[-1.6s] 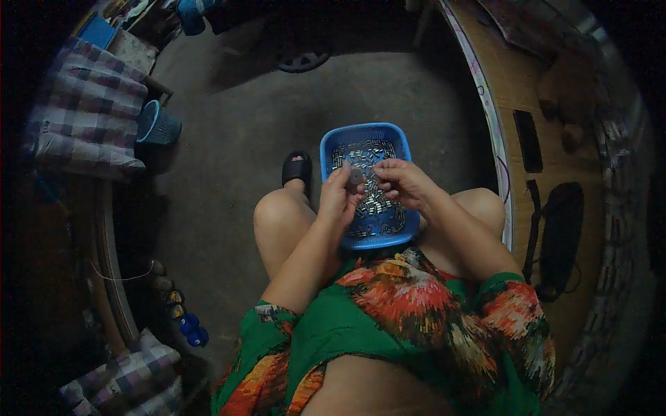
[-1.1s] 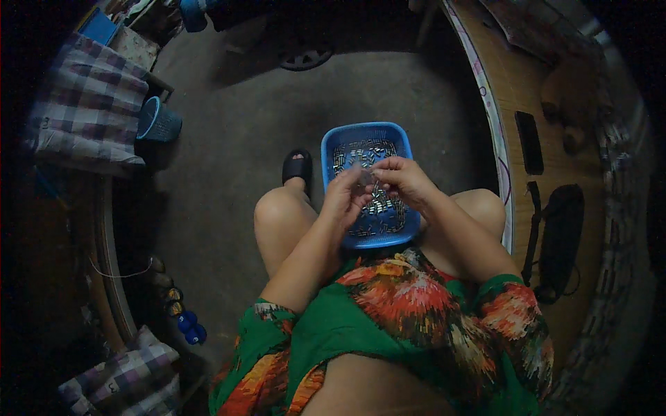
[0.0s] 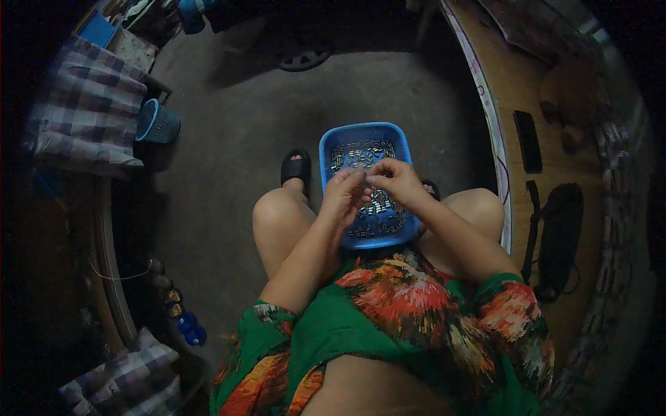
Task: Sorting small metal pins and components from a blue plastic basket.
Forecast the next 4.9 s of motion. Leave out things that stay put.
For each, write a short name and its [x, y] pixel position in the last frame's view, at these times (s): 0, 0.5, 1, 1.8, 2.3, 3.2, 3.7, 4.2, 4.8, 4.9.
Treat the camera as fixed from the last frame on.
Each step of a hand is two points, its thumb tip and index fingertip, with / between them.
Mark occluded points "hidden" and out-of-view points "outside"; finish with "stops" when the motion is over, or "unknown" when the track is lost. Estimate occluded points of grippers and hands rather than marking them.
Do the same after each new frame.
left hand: [359, 167]/[363, 174] [356, 164]/[364, 172] [356, 164]/[363, 172] [346, 162]/[358, 170] [347, 163]/[359, 169] [354, 164]/[363, 172] stops

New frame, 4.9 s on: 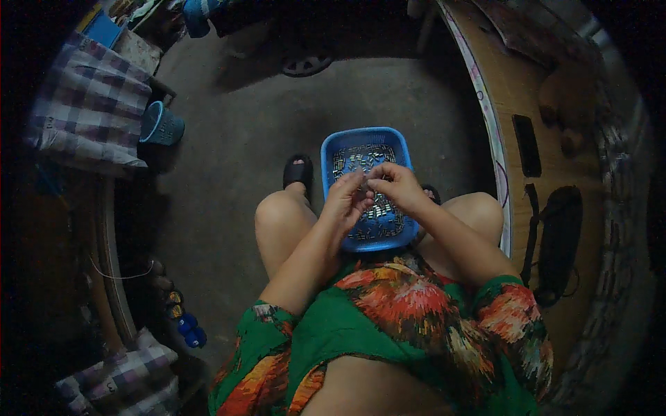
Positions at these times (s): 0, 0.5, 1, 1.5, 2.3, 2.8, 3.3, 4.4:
right hand: [372, 184]/[370, 179] [373, 183]/[372, 177] [374, 184]/[371, 178] [377, 178]/[375, 178] [378, 174]/[376, 171] [374, 180]/[371, 176] [382, 168]/[377, 168] [378, 176]/[376, 173]

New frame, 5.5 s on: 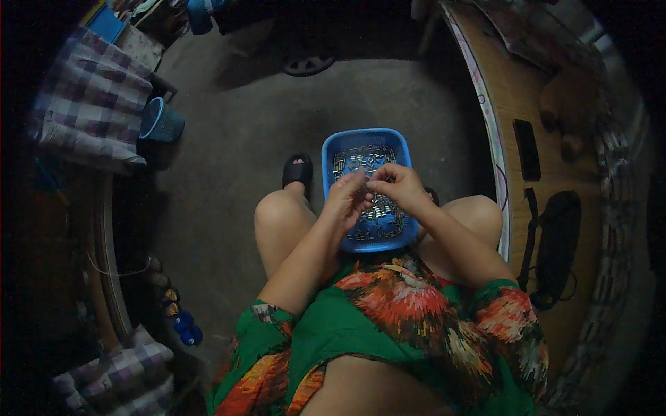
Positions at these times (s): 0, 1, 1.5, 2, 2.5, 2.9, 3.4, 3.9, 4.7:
right hand: [372, 186]/[374, 183] [379, 172]/[379, 177] [383, 171]/[376, 172] [381, 171]/[379, 171] [375, 176]/[376, 176] [375, 176]/[375, 175] [374, 180]/[376, 179] [381, 171]/[377, 172] [384, 173]/[377, 172]

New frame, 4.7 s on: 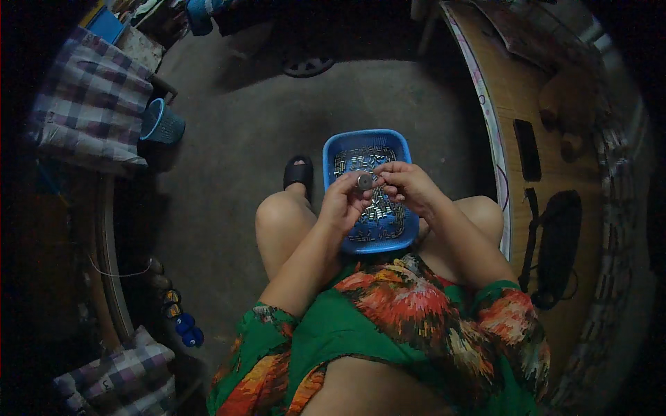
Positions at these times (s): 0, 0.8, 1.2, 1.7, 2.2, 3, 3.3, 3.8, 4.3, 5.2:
left hand: [356, 174]/[364, 173] [358, 172]/[365, 175] [362, 175]/[368, 177] [351, 170]/[362, 174] [344, 168]/[354, 171] [353, 171]/[361, 175] [356, 170]/[365, 176] [360, 174]/[368, 177] [349, 170]/[362, 176] [351, 172]/[360, 173]
right hand: [384, 174]/[377, 172] [376, 180]/[378, 179] [375, 182]/[378, 178] [387, 169]/[382, 172] [384, 172]/[375, 175] [379, 178]/[375, 176] [374, 181]/[374, 178] [374, 183]/[375, 177] [383, 171]/[378, 174] [384, 171]/[380, 173]

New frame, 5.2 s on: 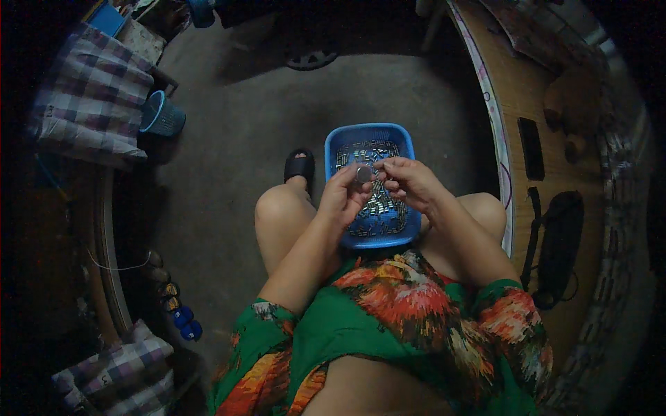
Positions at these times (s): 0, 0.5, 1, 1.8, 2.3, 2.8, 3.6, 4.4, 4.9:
left hand: [354, 166]/[363, 167] [355, 162]/[366, 168] [362, 163]/[372, 171] [358, 166]/[367, 168] [355, 165]/[364, 165] [357, 163]/[368, 167] [362, 167]/[372, 173] [354, 168]/[363, 175] [350, 171]/[363, 180]
right hand: [387, 165]/[383, 167] [384, 168]/[383, 170] [379, 170]/[380, 173] [388, 167]/[382, 167] [385, 168]/[380, 168] [385, 166]/[381, 166] [380, 171]/[379, 172] [369, 177]/[371, 177] [372, 184]/[376, 179]

